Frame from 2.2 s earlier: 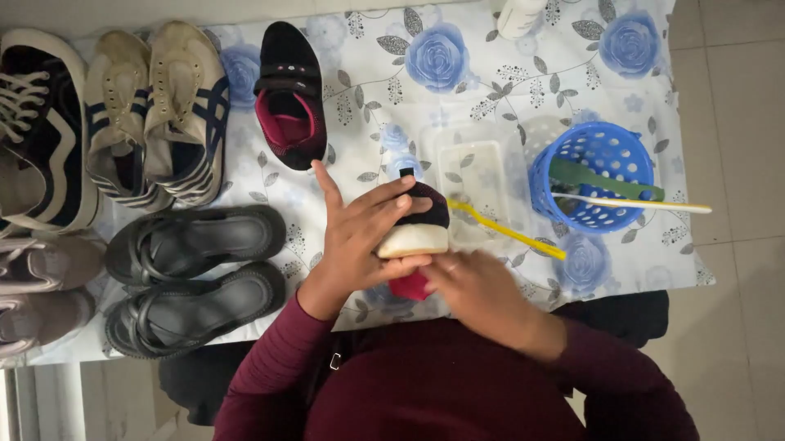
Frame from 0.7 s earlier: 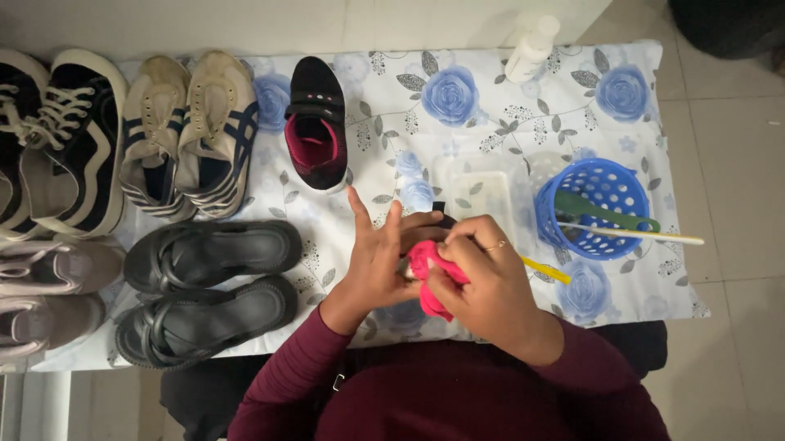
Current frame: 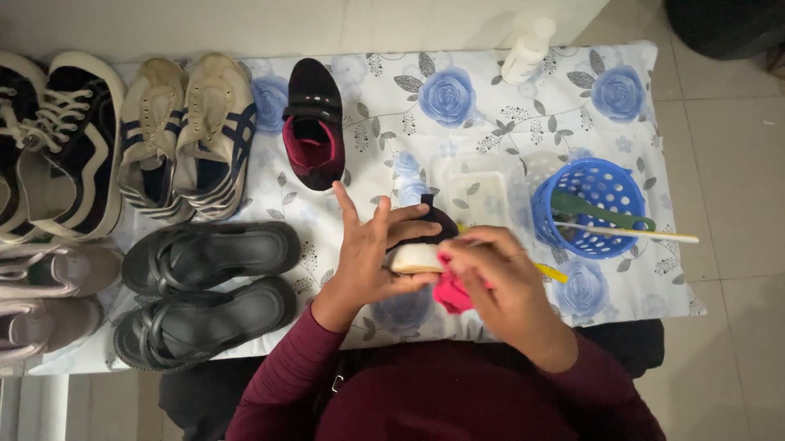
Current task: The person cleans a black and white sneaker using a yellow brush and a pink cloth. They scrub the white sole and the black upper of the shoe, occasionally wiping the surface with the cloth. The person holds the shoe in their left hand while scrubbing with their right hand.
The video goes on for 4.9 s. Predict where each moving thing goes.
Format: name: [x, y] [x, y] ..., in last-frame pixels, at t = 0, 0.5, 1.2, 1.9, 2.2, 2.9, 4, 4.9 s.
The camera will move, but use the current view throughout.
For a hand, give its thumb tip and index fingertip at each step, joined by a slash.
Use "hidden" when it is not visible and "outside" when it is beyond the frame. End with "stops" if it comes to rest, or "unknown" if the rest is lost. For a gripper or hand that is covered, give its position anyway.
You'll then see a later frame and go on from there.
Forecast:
black sneaker with white sole and pink lining: [423, 240] [413, 240] [407, 234] [395, 224] [396, 222] [448, 243] [449, 241] [447, 250]
pink cloth: [454, 289] [448, 295] [431, 295] [415, 306] [430, 335] [453, 320] stops
yellow brush: [545, 269] [545, 269] [545, 269] [545, 269] [545, 269] [520, 225] [547, 215] [539, 207]
left hand: [445, 277]/[382, 191] [422, 276]/[354, 192] [404, 272]/[330, 183] [383, 249]/[309, 172] [384, 243]/[310, 171] [458, 280]/[412, 213] [461, 289]/[425, 224] [473, 300]/[418, 232]
right hand: [459, 261]/[444, 244] [444, 287]/[439, 281] [425, 285]/[419, 278] [419, 296]/[409, 293] [415, 318]/[412, 303] [505, 263]/[492, 243] [515, 264]/[503, 241] [522, 258]/[505, 262]

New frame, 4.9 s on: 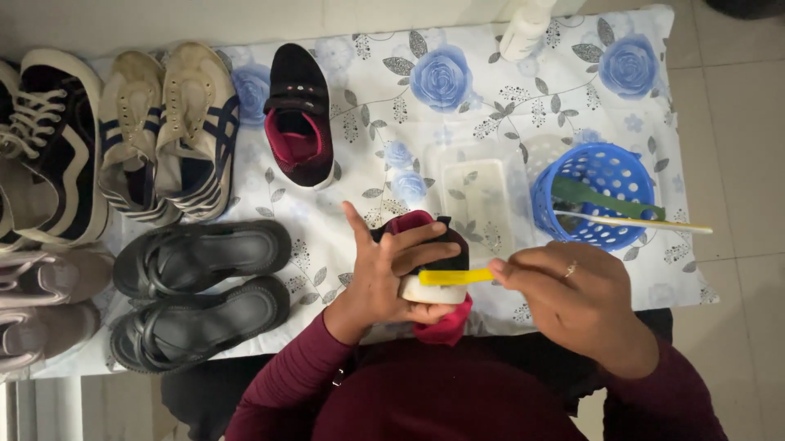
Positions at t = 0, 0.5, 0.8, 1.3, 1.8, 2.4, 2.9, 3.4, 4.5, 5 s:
black sneaker with white sole and pink lining: [432, 257] [431, 259] [434, 260] [426, 260] [432, 259] [451, 262] [440, 276] [438, 271] [444, 265] [450, 277]
yellow brush: [478, 276] [475, 273] [458, 272] [490, 290] [447, 286] [493, 276] [466, 296] [470, 288] [494, 278] [495, 294]
left hand: [463, 307]/[396, 243] [458, 313]/[371, 237] [458, 311]/[367, 232] [438, 316]/[341, 225] [453, 308]/[342, 215] [461, 318]/[403, 235] [437, 324]/[476, 259] [438, 319]/[459, 241] [452, 313]/[468, 222] [454, 329]/[471, 241]
right hand: [513, 262]/[495, 268] [516, 259]/[493, 262] [494, 260]/[473, 261] [520, 285]/[508, 295] [478, 270]/[470, 285] [523, 268]/[512, 276] [495, 288]/[479, 287] [500, 278]/[484, 278] [520, 272]/[514, 273] [531, 285]/[515, 280]

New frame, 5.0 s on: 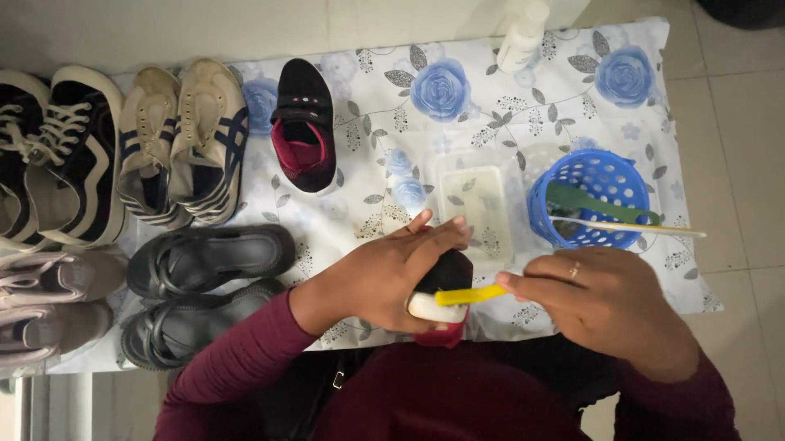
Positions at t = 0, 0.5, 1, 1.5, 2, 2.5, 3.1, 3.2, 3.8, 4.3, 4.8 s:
black sneaker with white sole and pink lining: [444, 277] [446, 279] [451, 280] [449, 286] [446, 287] [425, 277] [424, 275] [427, 270] [438, 243] [447, 240] [459, 242]
yellow brush: [487, 293] [485, 298] [461, 295] [488, 308] [489, 314] [479, 298] [491, 302] [495, 300] [505, 283] [498, 270] [493, 271]
left hand: [448, 327]/[464, 242] [449, 328]/[463, 229] [454, 329]/[472, 232] [451, 338]/[471, 238] [443, 337]/[464, 236] [431, 327]/[430, 231] [429, 322]/[426, 234] [433, 317]/[442, 225] [439, 293]/[440, 197] [450, 283]/[453, 201] [466, 287]/[473, 200]
right hand: [523, 284]/[506, 279] [526, 277]/[507, 288] [504, 277]/[480, 284] [539, 291]/[509, 298] [541, 293]/[506, 301] [499, 293]/[493, 288] [508, 299]/[507, 296] [510, 296]/[512, 293] [531, 278]/[530, 282] [540, 267]/[519, 266] [514, 263]/[516, 265]

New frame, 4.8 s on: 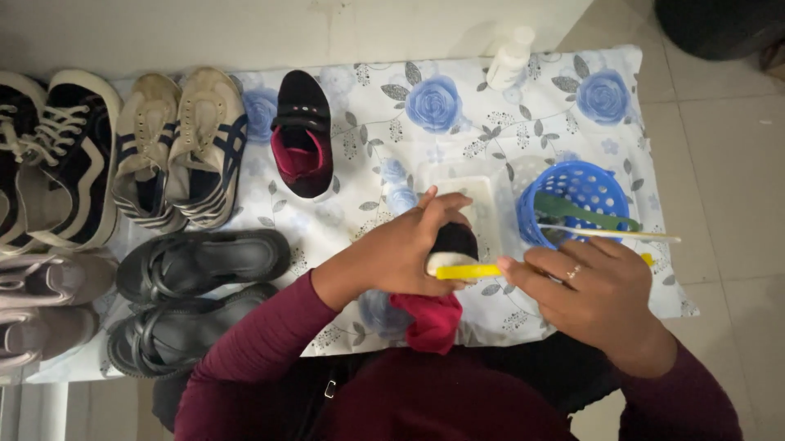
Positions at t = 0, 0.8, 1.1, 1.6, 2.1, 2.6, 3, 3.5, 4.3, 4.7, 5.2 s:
black sneaker with white sole and pink lining: [454, 245] [453, 253] [460, 257] [461, 261] [462, 263] [465, 260] [463, 254] [460, 251] [468, 256] [465, 257] [459, 238]
yellow brush: [487, 271] [488, 278] [465, 278] [497, 272] [476, 275] [499, 282] [505, 274] [467, 273] [487, 267] [474, 270] [500, 258]
left hand: [460, 289]/[467, 205] [449, 302]/[468, 227] [461, 304]/[476, 235] [459, 308]/[475, 236] [463, 311]/[479, 239] [461, 301]/[478, 233] [462, 297]/[476, 231] [460, 292]/[473, 234] [466, 301]/[481, 236] [465, 302]/[481, 238] [455, 283]/[460, 206]
right hand: [507, 262]/[508, 264] [514, 265]/[507, 272] [481, 260]/[512, 280] [525, 264]/[542, 274] [512, 254]/[507, 269] [536, 278]/[530, 278] [535, 277]/[538, 273] [493, 267]/[501, 273] [529, 267]/[513, 263] [520, 263]/[503, 264] [537, 260]/[520, 252]

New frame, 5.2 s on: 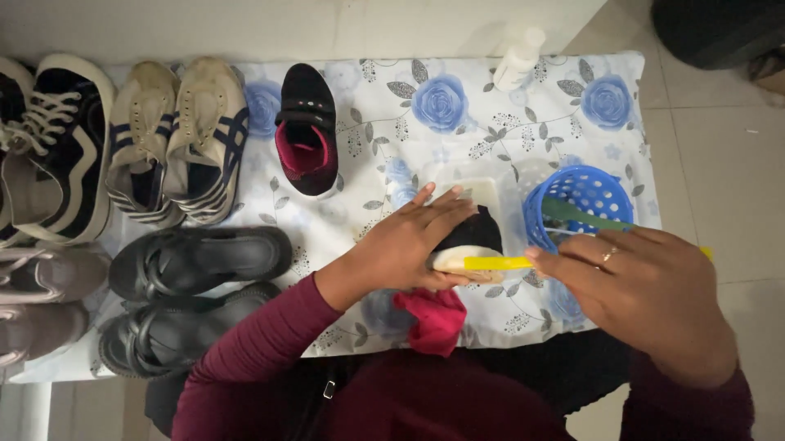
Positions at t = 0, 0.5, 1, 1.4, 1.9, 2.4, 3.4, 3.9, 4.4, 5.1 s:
yellow brush: [515, 262] [520, 262] [495, 269] [486, 285] [505, 268] [519, 257] [513, 274] [472, 279] [477, 274] [470, 277]
left hand: [466, 285]/[472, 208] [473, 287]/[472, 217] [476, 287]/[472, 223] [451, 250]/[471, 225] [477, 291]/[473, 228] [474, 295]/[473, 228] [477, 291]/[474, 226] [480, 287]/[478, 225] stops
right hand: [553, 264]/[537, 257] [559, 263]/[541, 254] [528, 263]/[524, 267] [502, 276]/[521, 282] [546, 266]/[527, 257] [539, 257]/[540, 247] [562, 278]/[535, 266] [495, 260]/[522, 286] [514, 266]/[514, 277] [498, 265]/[509, 284]

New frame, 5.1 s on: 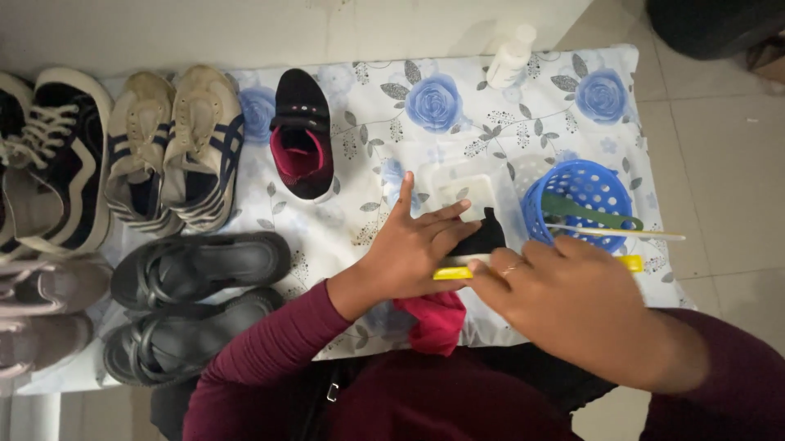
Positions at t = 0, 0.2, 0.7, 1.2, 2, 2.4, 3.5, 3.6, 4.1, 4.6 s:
black sneaker with white sole and pink lining: [478, 240] [477, 236] [480, 239] [479, 236] [480, 242] [475, 242] [463, 234] [459, 234] [457, 229] [459, 224]
pink cloth: [434, 320] [434, 320] [434, 320] [434, 320] [434, 320] [434, 320] [420, 331] [417, 327] [451, 284] [441, 284]
yellow brush: [461, 272] [489, 265] [532, 266] [535, 268] [511, 272] [538, 218] [529, 288] stops
left hand: [475, 279]/[475, 222] [474, 276]/[472, 216] [475, 278]/[473, 220] [477, 273]/[475, 217] [477, 283]/[478, 225] [470, 278]/[470, 220] [468, 269]/[452, 210] [462, 269]/[448, 209] [448, 254]/[448, 217] [434, 244]/[444, 210]
right hand: [491, 260]/[503, 279] [534, 271]/[526, 261] [556, 275]/[532, 258] [525, 267]/[531, 261] [542, 260]/[508, 253] [571, 259]/[539, 220] [406, 314]/[410, 306] [427, 316]/[412, 306] [464, 274]/[474, 252] [442, 279]/[443, 263]

